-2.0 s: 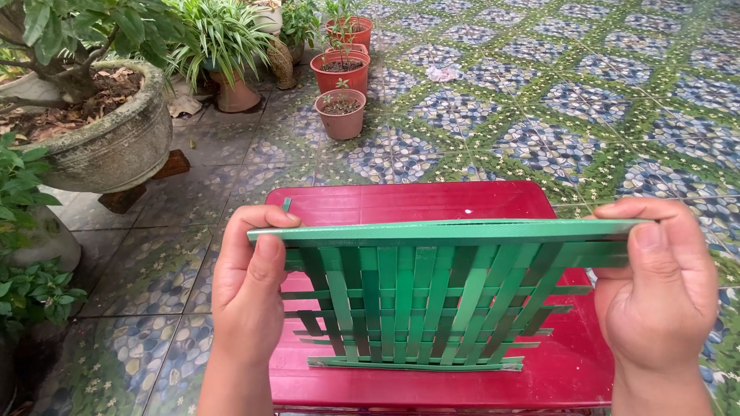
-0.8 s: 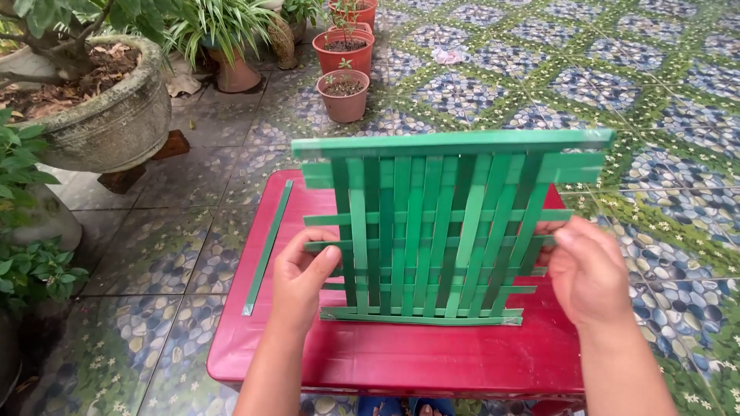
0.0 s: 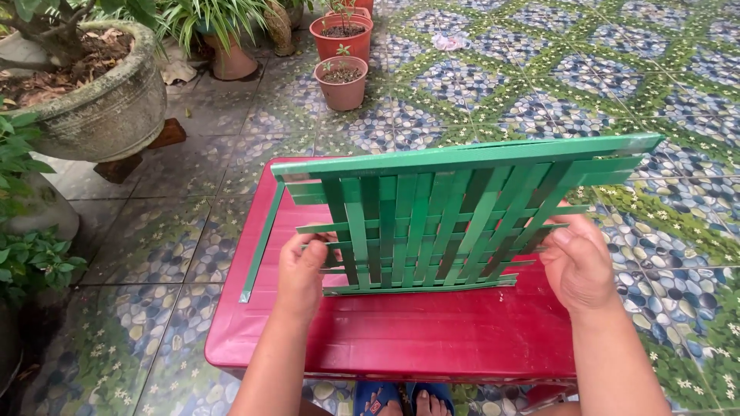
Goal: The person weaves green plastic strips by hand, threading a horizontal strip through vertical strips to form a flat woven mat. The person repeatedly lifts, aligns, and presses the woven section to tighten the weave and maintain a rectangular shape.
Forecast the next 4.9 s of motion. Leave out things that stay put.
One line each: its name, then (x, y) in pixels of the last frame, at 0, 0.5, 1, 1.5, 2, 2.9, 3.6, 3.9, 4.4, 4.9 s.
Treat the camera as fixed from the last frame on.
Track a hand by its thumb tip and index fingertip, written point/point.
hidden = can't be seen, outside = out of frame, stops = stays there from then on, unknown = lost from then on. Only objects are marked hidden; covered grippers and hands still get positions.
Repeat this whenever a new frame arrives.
green woven strip mat: (435, 226) (432, 216) (433, 206) (428, 212) (420, 225) (426, 202) (419, 258) stops
dark green plastic strip: (262, 239) (262, 239) (262, 239) (262, 239) (262, 239) (262, 239) (262, 239) (260, 231) (429, 202) (552, 250)
left hand: (324, 246)/(335, 242) (336, 256)/(344, 261) (337, 236)/(311, 258) (339, 221)/(339, 228) (339, 222)/(342, 226) (398, 242)/(390, 223) (298, 240)/(293, 221) (255, 256)/(239, 249) (381, 252)/(388, 240) (335, 256)/(315, 246)
right hand: (558, 236)/(544, 214) (519, 248)/(499, 230) (533, 235)/(534, 219) (526, 232)/(529, 220) (519, 236)/(509, 225) (451, 250)/(473, 254) (410, 301)/(391, 309) (459, 263)/(438, 259) (484, 236)/(475, 226) (538, 231)/(524, 234)

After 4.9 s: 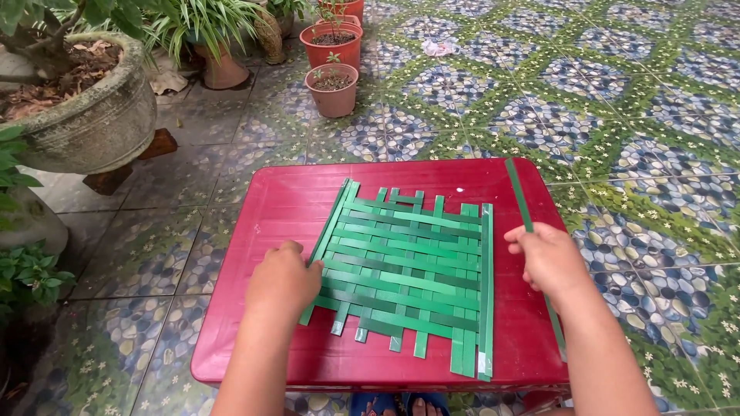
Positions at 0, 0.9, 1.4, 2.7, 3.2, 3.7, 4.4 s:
green woven strip mat: (404, 266) (393, 229) (374, 217) (391, 257) (391, 249) (384, 240) (381, 241)
dark green plastic strip: (535, 252) (499, 246) (547, 262) (544, 205) (573, 197) (543, 208) (705, 204)
left hand: (322, 263)/(302, 253) (286, 211)/(308, 194) (296, 205)/(296, 200) (294, 213)/(264, 228) (303, 233)/(281, 241) (288, 221)/(281, 223) (283, 222)/(281, 221)
right hand: (523, 233)/(510, 236) (475, 255)/(480, 261) (542, 221)/(524, 216) (528, 215)/(506, 199) (546, 205)/(523, 213) (521, 215)/(498, 207) outside

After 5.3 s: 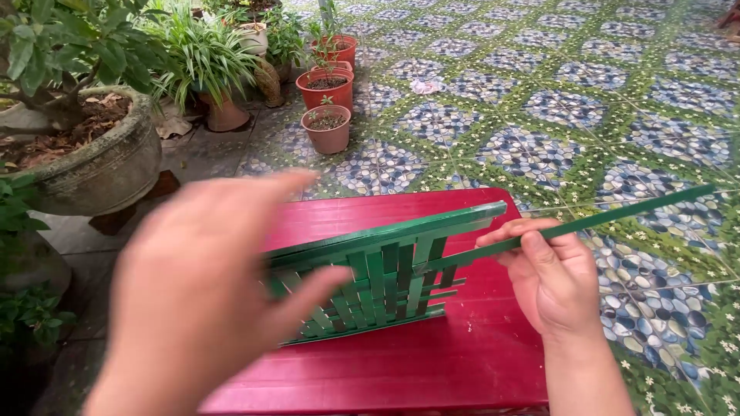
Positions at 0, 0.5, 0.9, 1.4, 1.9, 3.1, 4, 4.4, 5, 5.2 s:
dark green plastic strip: (561, 229) (607, 229) (598, 239) (597, 243) (534, 220) (522, 224) (520, 227) (496, 225) (482, 223) (481, 222)
left hand: (345, 270)/(303, 177) (417, 225)/(410, 204) (417, 227)/(408, 205) (415, 225)/(406, 199) (403, 226)/(396, 212) (393, 232)/(402, 207) (367, 218)/(365, 215) (344, 233)/(367, 212) (321, 230)/(352, 209) (302, 244)/(334, 210)
right hand: (529, 235)/(515, 234) (559, 227)/(543, 224) (559, 231)/(543, 222) (557, 235)/(539, 225) (528, 218)/(505, 212) (505, 223)/(485, 214) (483, 225)/(468, 216) (470, 227)/(455, 223) (487, 223)/(473, 211) (482, 222)/(471, 213)

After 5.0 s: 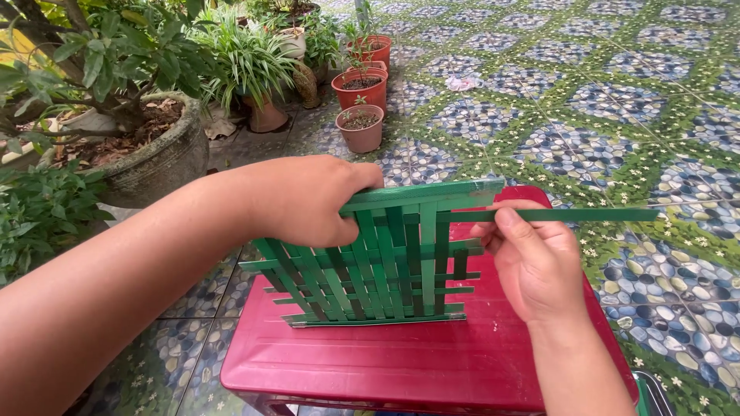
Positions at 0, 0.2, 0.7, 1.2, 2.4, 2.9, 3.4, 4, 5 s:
green woven strip mat: (368, 265) (364, 262) (364, 263) (359, 263) stops
dark green plastic strip: (499, 215) (499, 214) (488, 218) (476, 222) (454, 221) (449, 215) (441, 215) (422, 217) (400, 216)
left hand: (337, 218)/(369, 199) (320, 231)/(352, 200) (345, 236)/(360, 192) (316, 238)/(341, 201) (308, 228)/(317, 207) (307, 226)/(321, 204) (281, 227)/(302, 214) (274, 225)/(288, 213) (254, 230)/(274, 220)
right hand: (505, 215)/(491, 203) (500, 214)/(489, 205) (478, 220)/(463, 213) (467, 223)/(452, 217) (459, 225)/(449, 216) (481, 216)/(474, 209) (474, 215)/(465, 213) (451, 219)/(443, 218) (478, 208)/(463, 203)

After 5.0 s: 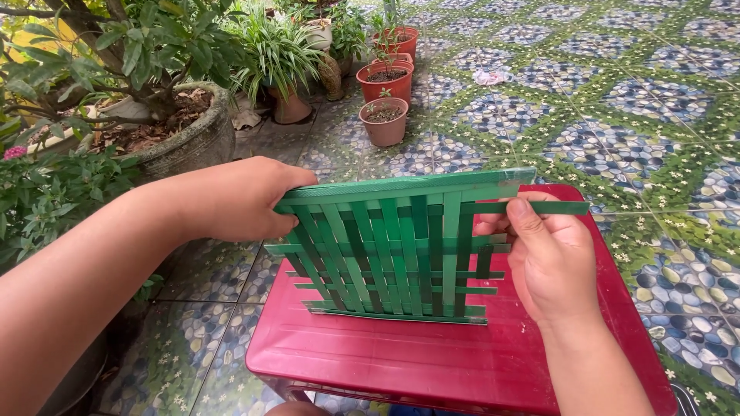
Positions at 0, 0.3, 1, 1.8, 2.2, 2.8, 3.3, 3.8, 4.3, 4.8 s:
green woven strip mat: (387, 253) (387, 253) (388, 255) (392, 255) (393, 256) (398, 257) (394, 209) (435, 231) (431, 226) (426, 230)
dark green plastic strip: (435, 210) (435, 210) (425, 213) (401, 216) (403, 216) (401, 217) (386, 177) (360, 232) (357, 228) (354, 234)
left hand: (290, 219)/(307, 210) (288, 217)/(310, 211) (296, 221)/(299, 216) (244, 193)/(269, 198) (251, 190)/(278, 206) (281, 194)/(276, 177) (340, 185)/(323, 181) (348, 236)/(338, 213) (346, 236)/(339, 209) (331, 218)/(332, 200)
right hand: (519, 206)/(502, 200) (513, 204)/(497, 202) (495, 211)/(483, 215) (521, 207)/(510, 203) (513, 207)/(491, 208) (518, 216)/(495, 205) (653, 206)/(604, 185) (543, 227)/(541, 201) (525, 233)/(524, 207) (521, 232)/(525, 203)

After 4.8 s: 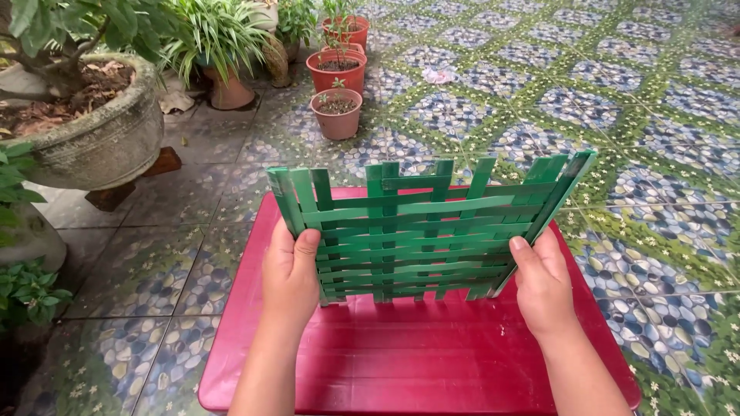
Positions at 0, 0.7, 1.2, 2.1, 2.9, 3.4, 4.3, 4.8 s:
green woven strip mat: (419, 238) (406, 263) (407, 253) (400, 242) (396, 245) (394, 245) (415, 231) (420, 244)
dark green plastic strip: (336, 243) (329, 264) (336, 251) (328, 249) (325, 251) (325, 250) (336, 253) (338, 251)
left hand: (312, 226)/(311, 204) (309, 234)/(317, 238) (309, 234)/(323, 227) (308, 232)/(320, 228) (308, 234)/(322, 219) (308, 235)/(320, 218) (306, 236)/(314, 217) (316, 238)/(321, 218)
right hand: (514, 239)/(515, 208) (272, 230)/(279, 115) (326, 202)/(337, 129) (471, 88)/(464, 89) (476, 189)/(487, 196) (445, 204)/(464, 176) (469, 293)/(466, 282) (462, 313)/(455, 305)

